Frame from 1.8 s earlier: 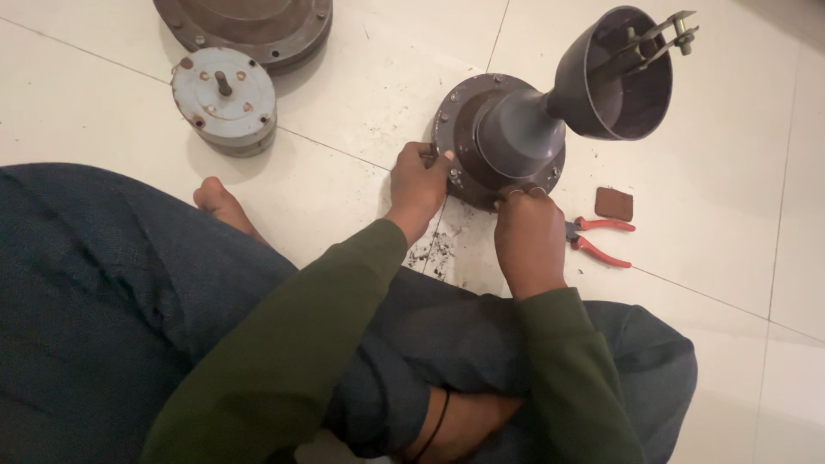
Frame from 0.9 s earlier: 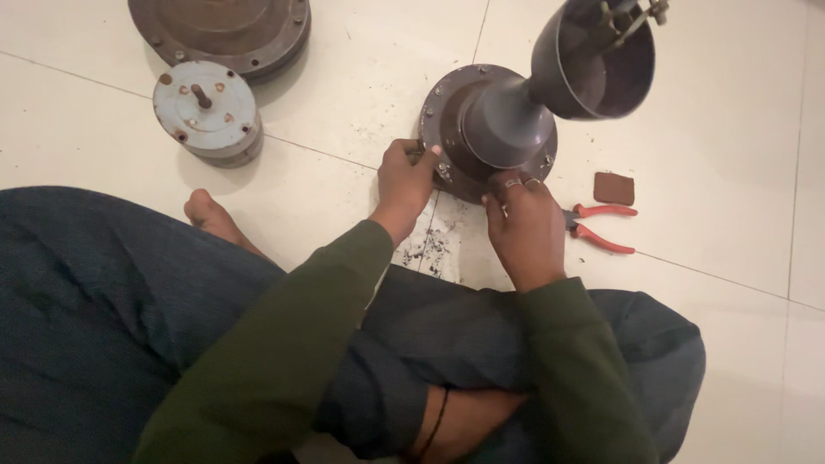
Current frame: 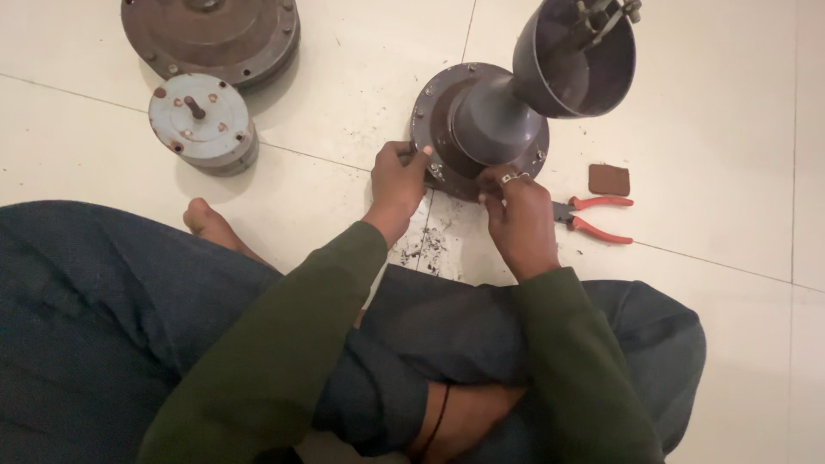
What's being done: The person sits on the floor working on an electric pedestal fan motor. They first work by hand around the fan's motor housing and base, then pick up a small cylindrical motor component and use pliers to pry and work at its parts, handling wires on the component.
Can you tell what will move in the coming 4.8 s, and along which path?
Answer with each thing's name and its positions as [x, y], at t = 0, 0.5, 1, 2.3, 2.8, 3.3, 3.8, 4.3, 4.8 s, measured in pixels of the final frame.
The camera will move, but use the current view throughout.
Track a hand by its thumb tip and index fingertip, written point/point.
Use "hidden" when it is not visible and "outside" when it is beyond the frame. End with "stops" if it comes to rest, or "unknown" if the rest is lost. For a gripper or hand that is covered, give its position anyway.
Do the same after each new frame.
dark ceiling fan motor with cup-shaped canopies: [483, 129] [482, 129] [475, 128] [479, 129] [478, 130] [428, 74] [397, 4] stops
small gray cylindrical motor: [204, 124] [204, 124] [204, 124] [204, 124] [204, 124] [204, 124] [204, 124] [204, 124] [225, 127]
dark metal rod with looped handle: hidden [533, 165] [533, 165] [533, 165] [533, 165] [533, 165] [533, 165] [529, 176] [562, 163]
left hand: [428, 148]/[417, 150] [429, 150]/[420, 154] [430, 165]/[425, 169] [439, 173]/[432, 177] [424, 148]/[411, 148] [363, 91]/[362, 95] [346, 66]/[324, 61] outside [243, 161]/[234, 78]
right hand: [487, 197]/[483, 182] [486, 191]/[495, 174] [503, 184]/[517, 168] [476, 191]/[490, 178] [521, 168]/[558, 151] [463, 147]/[504, 113] [522, 103]/[536, 77] [492, 235]/[518, 192] [490, 215]/[514, 172]

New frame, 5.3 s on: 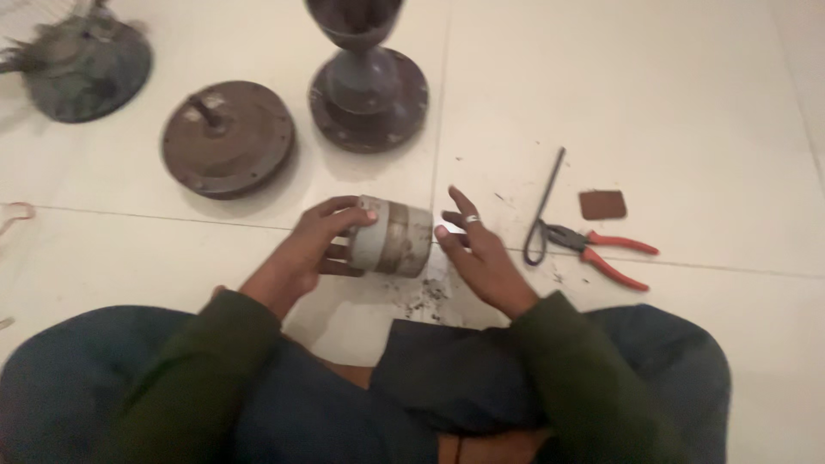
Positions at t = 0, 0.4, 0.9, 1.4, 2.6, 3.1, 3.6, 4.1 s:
small gray cylindrical motor: [391, 237] [408, 217] [413, 224] [415, 217] [426, 232] [409, 235] [395, 229] [398, 231]
dark metal rod with looped handle: [543, 209] [543, 209] [543, 209] [543, 209] [543, 209] [543, 209] [522, 199] [476, 256]
left hand: [367, 215]/[365, 202] [356, 194]/[399, 207] [357, 207]/[419, 220] [368, 195]/[404, 203] [431, 284]/[428, 198] [416, 278]/[413, 196] [394, 265]/[403, 192] [400, 271]/[398, 193]
right hand: [442, 228]/[453, 188] [470, 204]/[441, 191] [462, 224]/[442, 200] [504, 209]/[453, 205] [426, 246]/[445, 206] [512, 210]/[535, 196] [500, 228]/[509, 214] [498, 264]/[501, 252]

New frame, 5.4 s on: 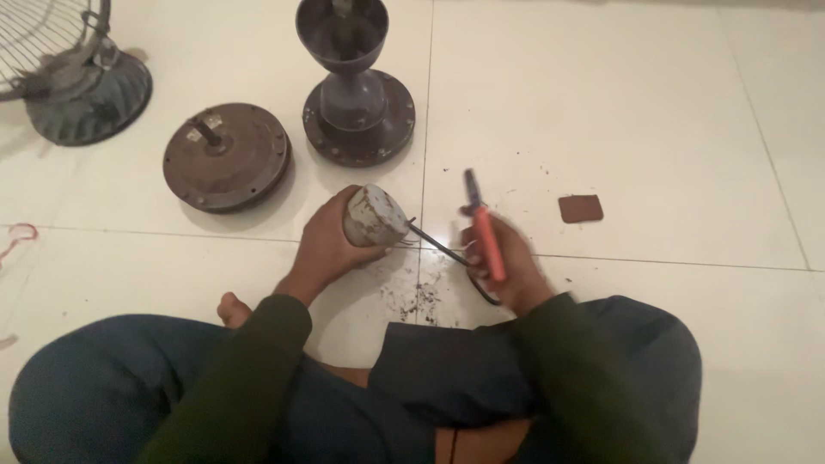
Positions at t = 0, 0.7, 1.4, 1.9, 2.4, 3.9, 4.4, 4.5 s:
small gray cylindrical motor: [373, 218] [391, 219] [391, 220] [390, 220] [398, 224] [407, 233] [403, 227] [404, 227]
red-handled pliers: [485, 232] [448, 251] [450, 257] [449, 259] [466, 273] [471, 280] stops
dark metal rod with looped handle: [455, 256] [434, 245] [434, 244] [432, 245] [438, 248] hidden [452, 253] [451, 254]
left hand: [387, 251]/[359, 188] [409, 253]/[382, 190] [408, 255]/[383, 192] [407, 256]/[382, 192] [411, 262]/[387, 193] [416, 275]/[409, 197] [416, 266]/[400, 189] [416, 268]/[400, 191]
right hand: [486, 215]/[464, 214] [440, 259]/[457, 215] [454, 265]/[462, 263] [455, 241]/[446, 282] [461, 294]/[472, 272] [465, 272]/[456, 282] [471, 301]/[473, 263] [464, 295]/[471, 248]

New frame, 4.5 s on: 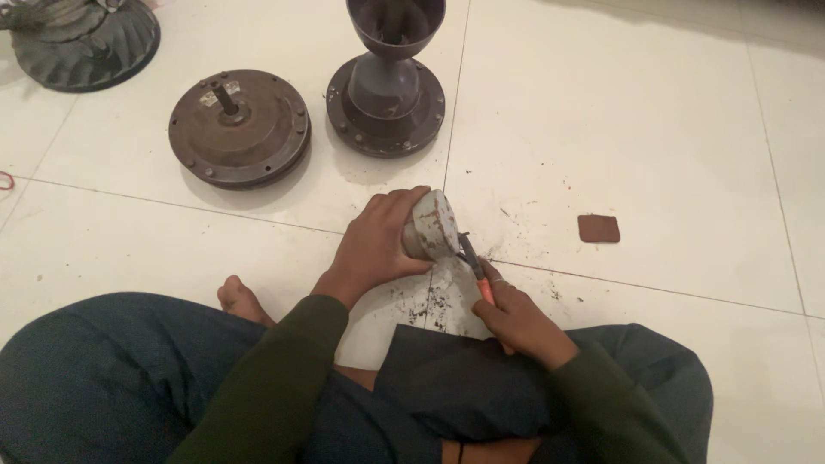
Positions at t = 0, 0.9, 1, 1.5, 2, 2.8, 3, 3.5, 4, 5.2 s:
red-handled pliers: [483, 285] [488, 280] [487, 282] [490, 280] [489, 281] [484, 267] [485, 259] [488, 259] [490, 258] [480, 258]
dark metal rod with looped handle: [465, 259] [457, 262] [453, 262] [466, 266] [457, 267] [451, 271] [445, 273] [427, 294] stops
right hand: [473, 302]/[483, 254] [487, 293]/[478, 289] [484, 288]/[480, 288] [488, 295]/[482, 288] [491, 296]/[489, 266] [488, 296]/[487, 248] [491, 285]/[488, 244] [501, 277]/[487, 238] [499, 271]/[490, 236] [483, 293]/[479, 233]

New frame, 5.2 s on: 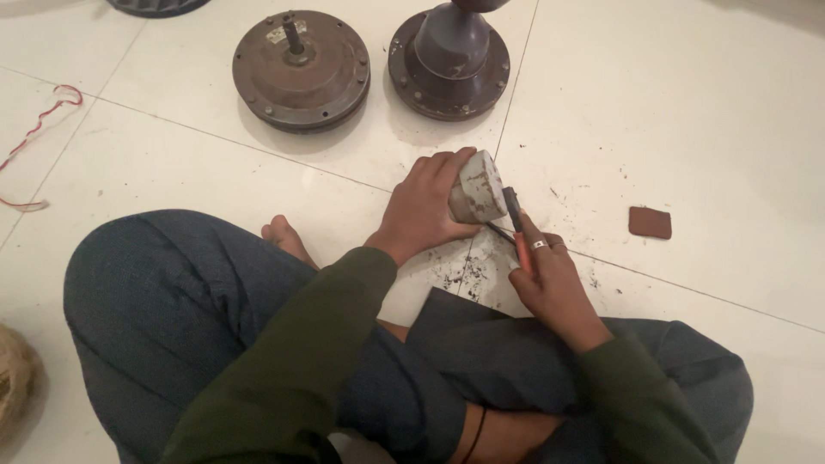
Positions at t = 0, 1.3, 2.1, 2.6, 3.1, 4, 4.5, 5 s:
small gray cylindrical motor: [473, 189] [477, 193] [472, 194] [473, 195] [474, 190] [463, 194] [461, 321] [418, 411]
red-handled pliers: [521, 237] [526, 234] [518, 239] [514, 240] [519, 235] [535, 258] [545, 386] hidden
left hand: [479, 234]/[472, 148] [481, 236]/[480, 151] [472, 237]/[473, 154] [476, 236]/[473, 154] [478, 232]/[476, 152] [469, 226]/[482, 167] [431, 296]/[502, 306] [410, 371]/[460, 355]
right hand: [519, 273]/[524, 212] [521, 263]/[537, 257] [507, 280]/[522, 258] [508, 277]/[521, 255] [513, 268]/[523, 251] [529, 300]/[535, 262] [562, 377]/[563, 335] [556, 401]/[571, 376]

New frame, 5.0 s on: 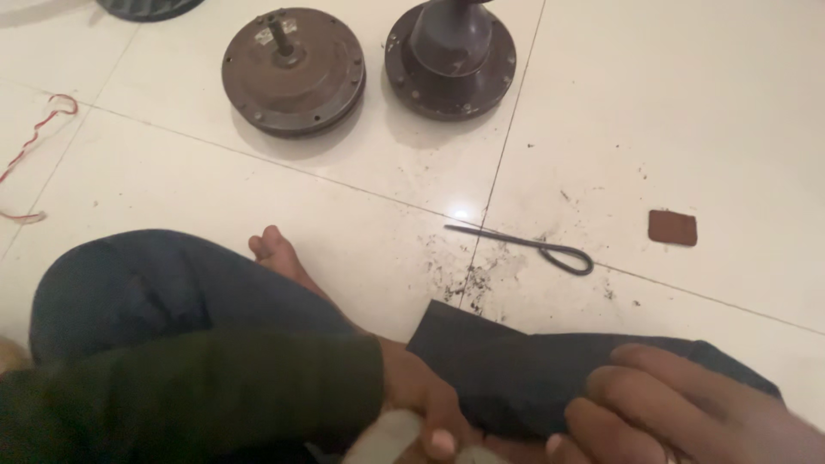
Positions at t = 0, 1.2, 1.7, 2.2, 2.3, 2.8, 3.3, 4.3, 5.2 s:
small gray cylindrical motor: [410, 445] [445, 241] [424, 219] [431, 209] [433, 206] [434, 214] [430, 219] [440, 204] [433, 218]
red-handled pliers: hidden [567, 262] [522, 237] [490, 257] [490, 255] [484, 260] [479, 260] [505, 254] [478, 270]
left hand: [398, 405]/[460, 377] [447, 290]/[447, 199] [424, 261]/[438, 177] [428, 254]/[435, 165] [431, 253]/[438, 164] [433, 257]/[439, 171] [437, 263]/[433, 177] [457, 247]/[440, 162] [436, 260]/[441, 177]
right hand: [563, 438]/[580, 412] [550, 300]/[556, 260] [518, 258]/[510, 231] [491, 282]/[487, 260] [493, 280]/[490, 259] [497, 286]/[490, 249] [477, 296]/[484, 254] [518, 275]/[509, 249] [486, 316]/[490, 256]

